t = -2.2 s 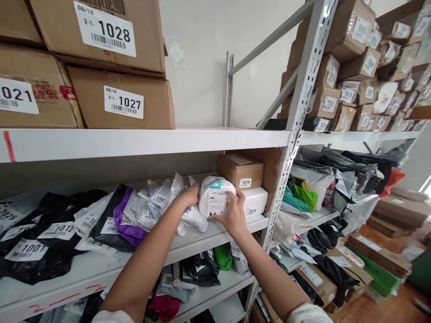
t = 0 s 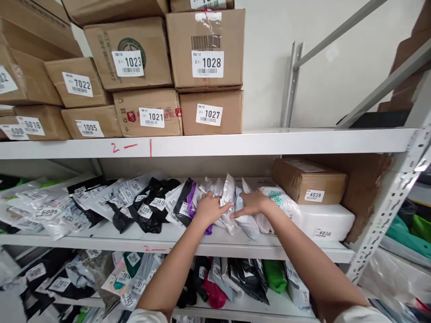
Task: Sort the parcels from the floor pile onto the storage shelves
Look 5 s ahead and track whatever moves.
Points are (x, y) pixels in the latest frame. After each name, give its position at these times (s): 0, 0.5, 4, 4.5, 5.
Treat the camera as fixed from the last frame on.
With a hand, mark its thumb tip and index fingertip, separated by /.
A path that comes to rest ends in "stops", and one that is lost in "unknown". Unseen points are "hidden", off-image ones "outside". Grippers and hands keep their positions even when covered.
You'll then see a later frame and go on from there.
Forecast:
left hand: (234, 204)/(221, 201) (221, 202)/(210, 202) unknown
right hand: (234, 217)/(241, 198) (235, 228)/(234, 199) unknown

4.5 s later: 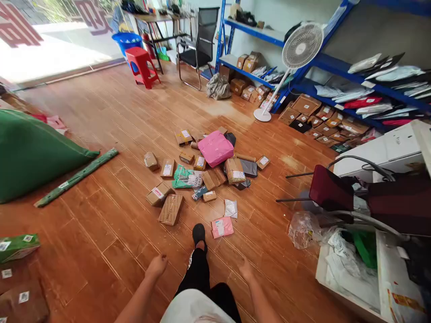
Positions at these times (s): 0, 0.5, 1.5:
dark teal printed box: (199, 192) (199, 192) (202, 200)
small white mailer: (231, 208) (231, 208) (224, 214)
left hand: (165, 259)/(168, 258) (199, 219)/(199, 218) (201, 204)/(198, 199)

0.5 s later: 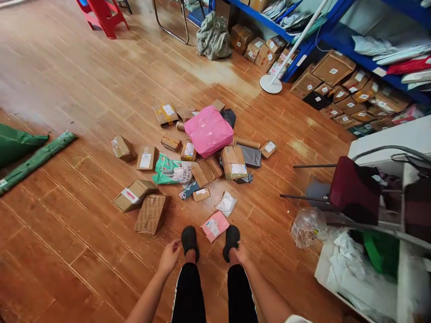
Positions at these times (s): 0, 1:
dark teal printed box: (189, 190) (190, 202)
small white mailer: (226, 204) (218, 214)
left hand: (180, 244)/(181, 239) (188, 208)/(184, 201)
right hand: (234, 248)/(236, 242) (222, 215)/(219, 212)

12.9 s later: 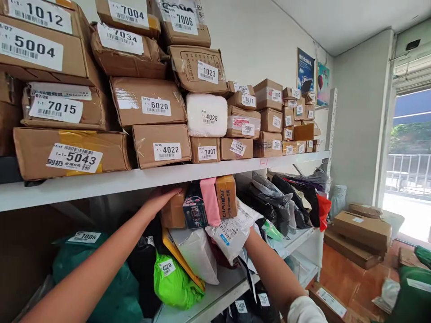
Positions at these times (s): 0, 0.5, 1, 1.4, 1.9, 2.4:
small white mailer: hidden hidden (241, 228) (244, 230) (242, 230) (256, 259)
small plain cardboard box: (174, 211) (176, 217) (174, 217) (170, 217) (160, 227) (160, 227)
small printed box with yellow tape: (226, 196) (219, 191) (223, 198) (227, 201) (227, 199) (238, 206)
left hand: (181, 188)/(176, 187) (176, 202)/(164, 203) (179, 209)/(169, 205) (170, 220)/(165, 220) (200, 283)/(184, 273) (245, 315)/(245, 315)

